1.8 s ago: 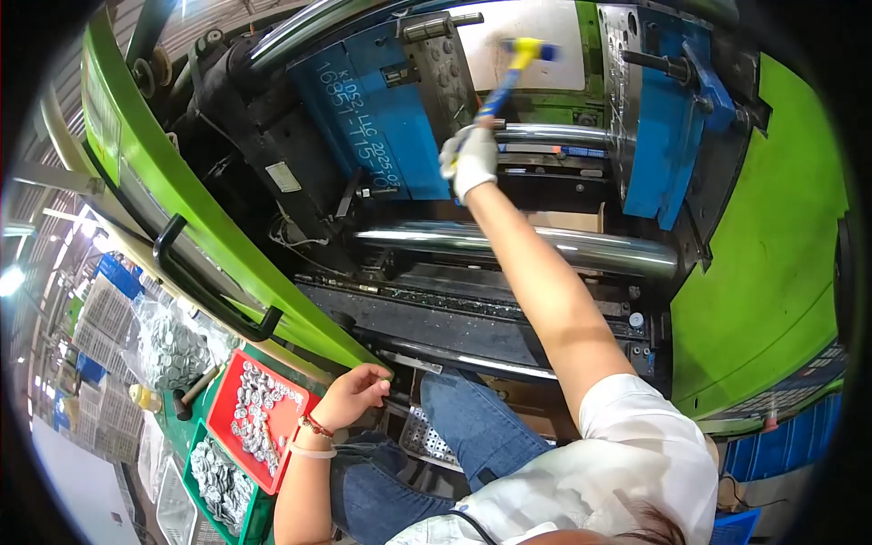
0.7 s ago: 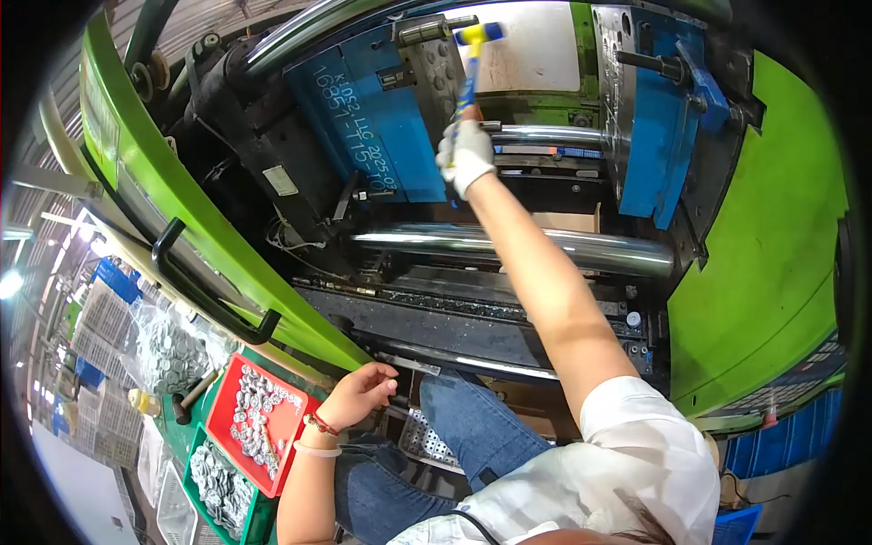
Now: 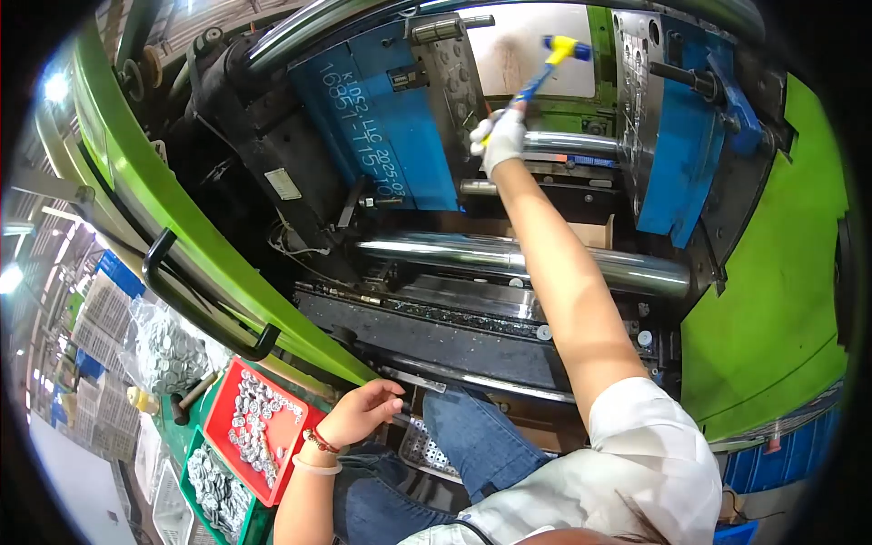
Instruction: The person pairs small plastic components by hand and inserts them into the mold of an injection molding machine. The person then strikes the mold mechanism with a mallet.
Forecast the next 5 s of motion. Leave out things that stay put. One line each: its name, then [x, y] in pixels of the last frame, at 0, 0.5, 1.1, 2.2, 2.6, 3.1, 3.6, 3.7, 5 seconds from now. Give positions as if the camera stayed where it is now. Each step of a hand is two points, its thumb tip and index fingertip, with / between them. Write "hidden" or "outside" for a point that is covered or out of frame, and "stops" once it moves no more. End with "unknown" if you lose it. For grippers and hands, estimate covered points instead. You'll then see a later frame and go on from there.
blue and yellow mallet: [529, 91] [487, 95] [481, 129] [540, 133] [529, 137] [527, 125] [561, 102] [560, 103] [537, 102]
right hand: [525, 98]/[497, 114] [485, 101]/[467, 125] [487, 150]/[467, 175] [526, 149]/[493, 165] [516, 151]/[485, 170] [508, 144]/[480, 161] [553, 111]/[522, 125] [545, 109]/[515, 123] [521, 116]/[500, 133]

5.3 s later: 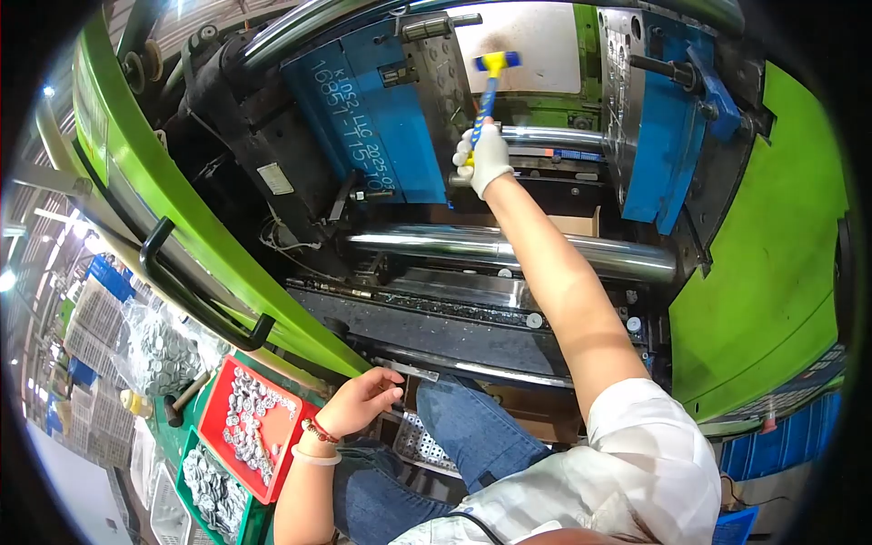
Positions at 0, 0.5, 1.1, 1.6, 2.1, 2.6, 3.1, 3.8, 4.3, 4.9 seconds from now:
blue and yellow mallet: [485, 109] [501, 102] [521, 90] [490, 98] [504, 88] [518, 110] [523, 112] [457, 153] [465, 156] [479, 154]
right hand: [492, 116]/[474, 135] [502, 111]/[482, 129] [514, 103]/[485, 118] [492, 109]/[468, 129] [502, 95]/[481, 111] [513, 112]/[494, 128] [516, 120]/[491, 136] [468, 160]/[450, 184] [459, 168]/[445, 191] [481, 163]/[460, 186]

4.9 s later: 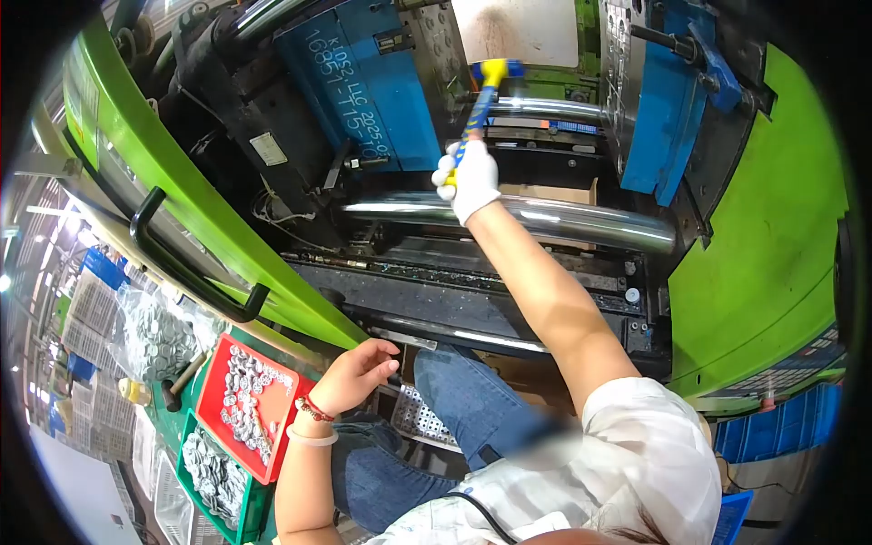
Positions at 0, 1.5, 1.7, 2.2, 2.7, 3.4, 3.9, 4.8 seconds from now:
blue and yellow mallet: [477, 119] [505, 110] [464, 118] [470, 125] [468, 100] [515, 88] [519, 86] [498, 82]
right hand: [479, 128]/[458, 150] [499, 121]/[477, 140] [472, 123]/[454, 143] [472, 129]/[456, 151] [476, 99]/[460, 117] [515, 91]/[498, 107] [515, 93]/[494, 108] [498, 89]/[483, 108]

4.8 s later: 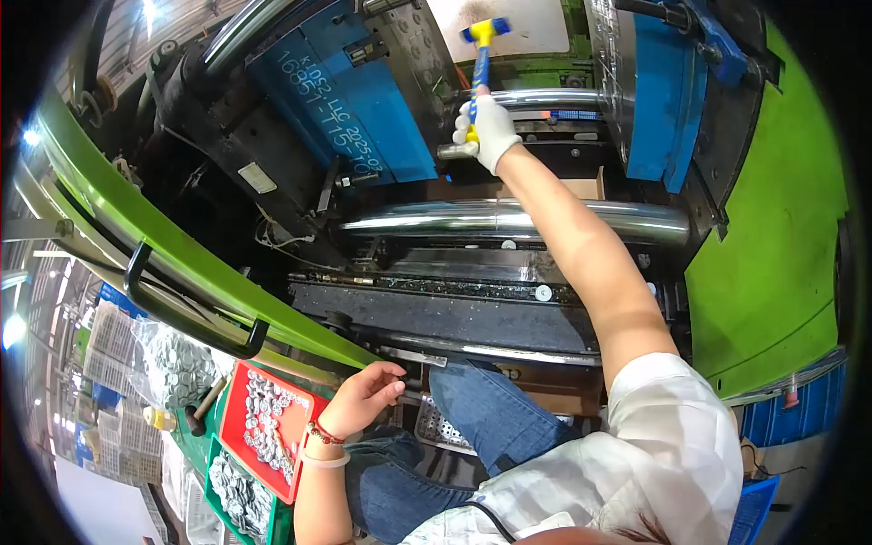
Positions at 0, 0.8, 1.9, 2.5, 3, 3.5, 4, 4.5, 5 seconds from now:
blue and yellow mallet: [480, 79] [459, 150] [469, 146] [468, 94] [465, 100] [558, 173] [580, 417] [676, 492] [688, 487]
green sliding safety door with window and black handle: [143, 264] [143, 264] [143, 264] [143, 264] [143, 264] [143, 264] [216, 290] [307, 313] [499, 384]
left hand: [404, 386]/[406, 373] [401, 390]/[403, 378] [404, 391]/[406, 377] [405, 390]/[406, 377] [403, 386]/[403, 372] [190, 348]/[170, 342] [217, 311]/[212, 290] [281, 337]/[262, 308] [562, 460]/[608, 423]
right hand: [481, 87]/[468, 109] [468, 147]/[450, 174] [471, 151]/[454, 172] [470, 97]/[458, 118] [465, 103]/[454, 124] [531, 186]/[532, 190] [604, 444]/[606, 427] [677, 508]/[683, 503] [679, 505]/[690, 498]

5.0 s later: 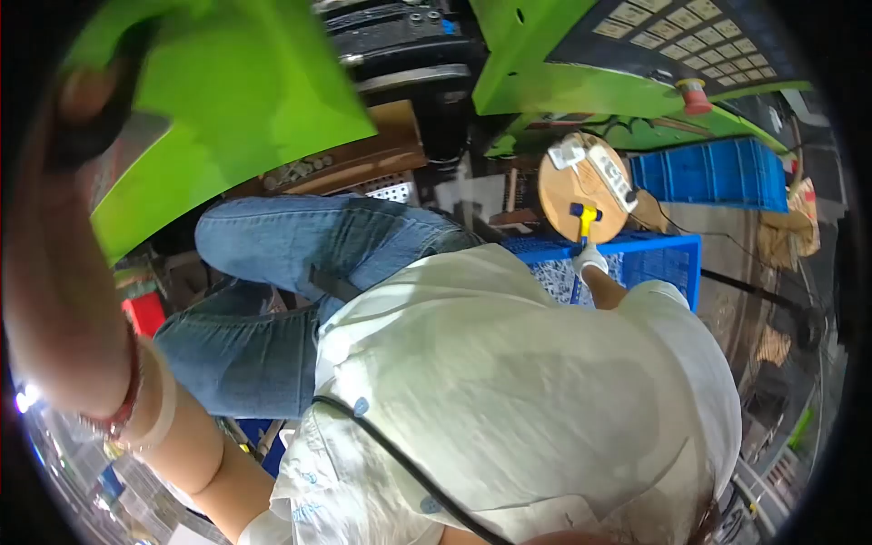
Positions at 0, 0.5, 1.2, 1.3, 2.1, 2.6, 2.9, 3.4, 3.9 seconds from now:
blue and yellow mallet: [583, 234] [582, 215] hidden hidden hidden hidden hidden hidden hidden
green sliding safety door with window and black handle: [109, 150] [64, 185] [81, 410] stops
right hand: [581, 257]/[592, 248] [535, 201]/[545, 190] [431, 168]/[430, 164] [432, 166]/[432, 162] [393, 158]/[395, 155] [370, 162]/[371, 157] [368, 164]/[370, 159] [320, 169]/[320, 160] [308, 161]/[308, 151]

